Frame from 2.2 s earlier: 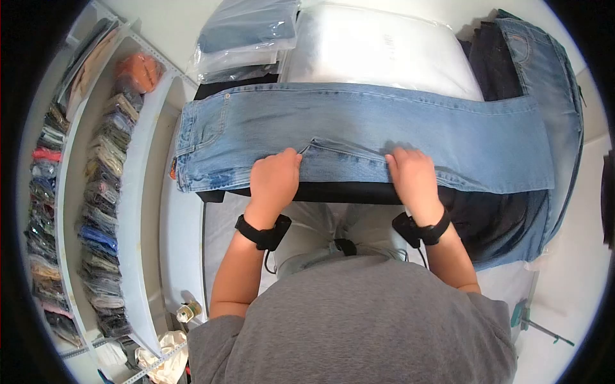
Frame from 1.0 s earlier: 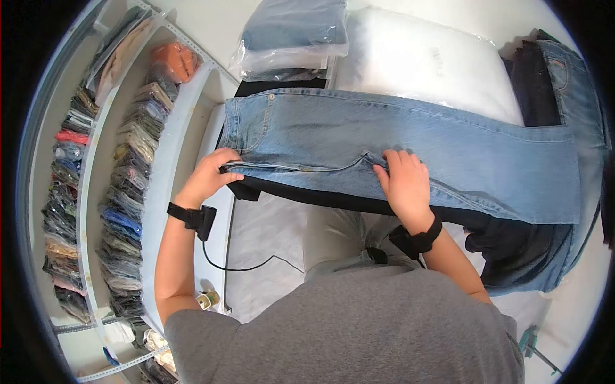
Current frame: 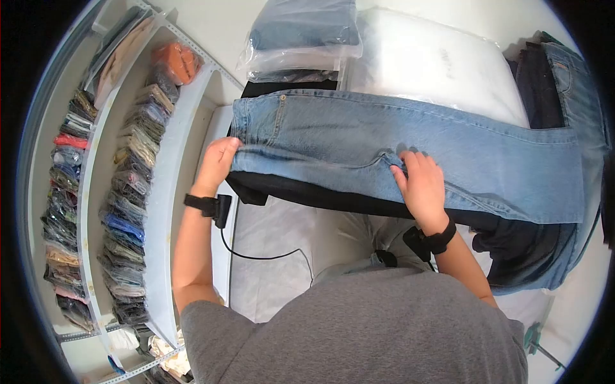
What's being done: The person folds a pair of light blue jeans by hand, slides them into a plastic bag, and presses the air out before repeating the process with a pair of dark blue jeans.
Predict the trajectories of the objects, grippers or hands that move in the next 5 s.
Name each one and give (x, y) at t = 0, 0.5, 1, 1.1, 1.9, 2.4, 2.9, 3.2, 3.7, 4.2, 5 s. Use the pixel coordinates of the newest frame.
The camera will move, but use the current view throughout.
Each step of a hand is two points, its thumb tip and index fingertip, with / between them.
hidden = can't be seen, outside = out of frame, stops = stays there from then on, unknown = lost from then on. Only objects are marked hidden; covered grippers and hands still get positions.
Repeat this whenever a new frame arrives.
light blue jeans: (408, 142) (410, 144) (429, 152) (429, 152) (429, 152) (447, 153) (415, 152) stops
left hand: (242, 146)/(240, 144) (253, 131)/(243, 146) (362, 185)/(369, 161) (382, 183)/(390, 159) (384, 180)/(389, 152) stops
right hand: (395, 170)/(404, 159) (348, 186)/(344, 160) (350, 189)/(343, 163) (360, 187)/(358, 159) (534, 193)/(547, 187) (576, 199)/(570, 189) (411, 207)/(410, 167) (407, 206)/(409, 168) (411, 217)/(417, 179) (500, 225)/(508, 187) (505, 154)/(501, 133)

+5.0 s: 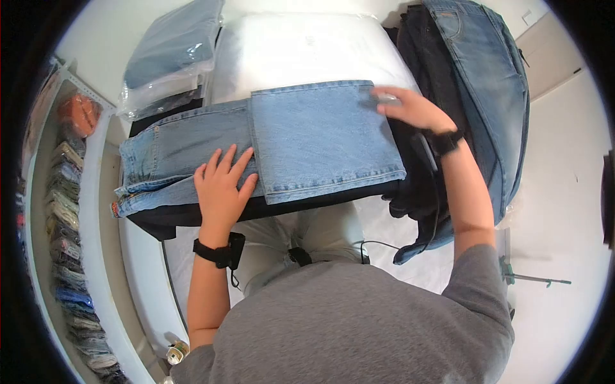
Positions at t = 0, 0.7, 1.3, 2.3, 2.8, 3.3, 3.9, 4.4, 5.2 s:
light blue jeans: (283, 146) (282, 139) (265, 139) (280, 132) (312, 133) (319, 132) (318, 133) (318, 133) (325, 133)
left hand: (252, 177)/(249, 151) (251, 177)/(246, 151) (196, 188)/(189, 173) (132, 118)/(107, 131) (359, 151)/(366, 136) (282, 205)/(286, 178) (295, 171)/(308, 142) (300, 178)/(311, 152) (275, 164)/(242, 124)
right hand: (380, 113)/(372, 95) (365, 84)/(366, 87) (258, 197)/(252, 167) (259, 205)/(257, 167) (410, 121)/(383, 127) (398, 121)/(390, 119) (395, 134)/(390, 132) (391, 130)/(390, 122) (394, 138)/(377, 140)

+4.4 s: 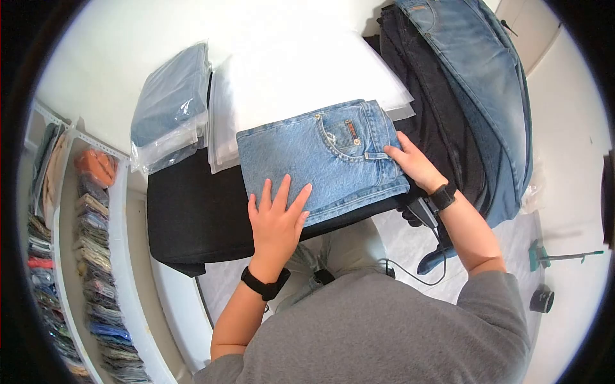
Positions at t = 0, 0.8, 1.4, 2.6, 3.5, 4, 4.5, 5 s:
light blue jeans: (320, 161) (324, 163) (404, 148) (501, 142) (494, 140) (488, 141) (379, 189) (363, 196)
clear plastic zip bag: (306, 82) (306, 82) (292, 91) (330, 149) (307, 116) (309, 115) (301, 99) (313, 103)
left hand: (302, 212)/(307, 187) (277, 203)/(244, 169) (224, 167)/(226, 169) (264, 147)/(265, 133) (306, 197)/(305, 182) (292, 185)/(299, 180) (268, 176)/(289, 131) (268, 188)/(298, 154)
right hand: (384, 148)/(384, 139) (385, 157)/(372, 161) (467, 219)/(458, 197) (527, 215)/(521, 205) (526, 214)/(520, 204) (524, 218)/(517, 206) (456, 248)/(445, 214) (431, 225)/(415, 208)

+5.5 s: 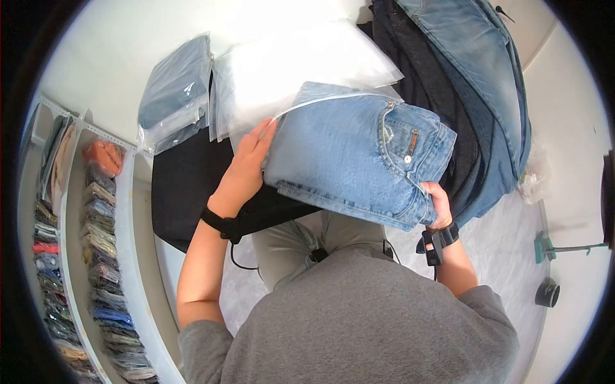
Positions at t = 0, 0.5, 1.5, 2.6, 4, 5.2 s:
light blue jeans: (356, 154) (317, 186) (325, 180) (328, 181) (315, 150) (315, 150)
clear plastic zip bag: (307, 84) (302, 84) (301, 70) (314, 80) (297, 98) (297, 98)
left hand: (255, 159)/(275, 124) (247, 147)/(278, 120) (312, 123)/(317, 126) (319, 143)/(362, 131) (249, 209)/(249, 190) (310, 213)/(315, 187)
right hand: (421, 185)/(406, 175) (385, 181)/(367, 180) (383, 176)/(362, 170) (387, 155)/(368, 162) (434, 145)/(427, 146) (327, 155)/(327, 131)

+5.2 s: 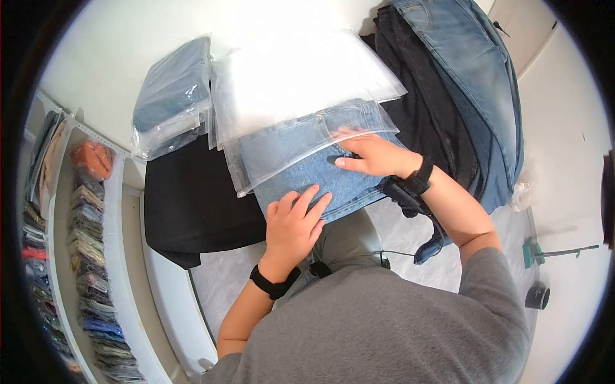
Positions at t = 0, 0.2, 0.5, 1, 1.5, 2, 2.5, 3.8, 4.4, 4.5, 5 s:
light blue jeans: (322, 158) (322, 158) (322, 158) (322, 158) (322, 158) (323, 161) (317, 158) (297, 111) (302, 115) (304, 115) (297, 121)
clear plastic zip bag: (303, 108) (303, 108) (302, 105) (301, 105) (303, 109) (303, 109) (300, 102) (289, 87) (293, 91) (296, 97) (290, 97)
right hand: (338, 166)/(336, 141) (342, 172)/(336, 155) (329, 154)/(340, 153) (332, 153)/(324, 135) (367, 212)/(363, 220) (352, 171)/(342, 170) (350, 166)/(339, 164) (320, 110)/(313, 111) (325, 120)/(320, 119) (326, 120)/(320, 120) (320, 127)/(311, 128)

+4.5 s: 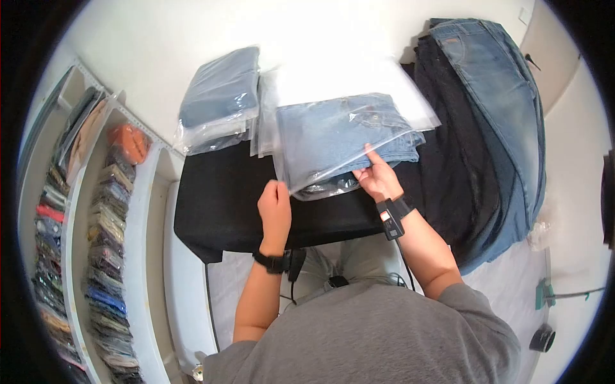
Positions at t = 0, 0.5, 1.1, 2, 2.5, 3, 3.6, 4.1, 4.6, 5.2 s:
light blue jeans: (346, 137) (340, 143) (337, 144) (353, 136) (329, 108) (340, 109) (334, 108) (335, 111) (335, 111) (336, 121)
clear plastic zip bag: (341, 120) (337, 120) (343, 126) (357, 139) (342, 148) (345, 152) (345, 150) (346, 155) (347, 163) (338, 184)
left hand: (280, 184)/(283, 194) (356, 212)/(354, 194) (399, 144)/(398, 141) (365, 229)/(358, 201) (346, 231)/(355, 217) (332, 242)/(346, 231) (335, 246)/(348, 233) (287, 237)/(270, 208) (260, 244)/(265, 226) (259, 249)/(266, 258)
right hand: (366, 145)/(360, 144) (360, 150)/(351, 150) (349, 171)/(344, 171) (370, 151)/(361, 151) (341, 114)/(334, 116) (351, 116)/(346, 117) (344, 114)/(342, 120) (423, 220)/(431, 196) (434, 203)/(437, 188) (425, 233)/(428, 236)

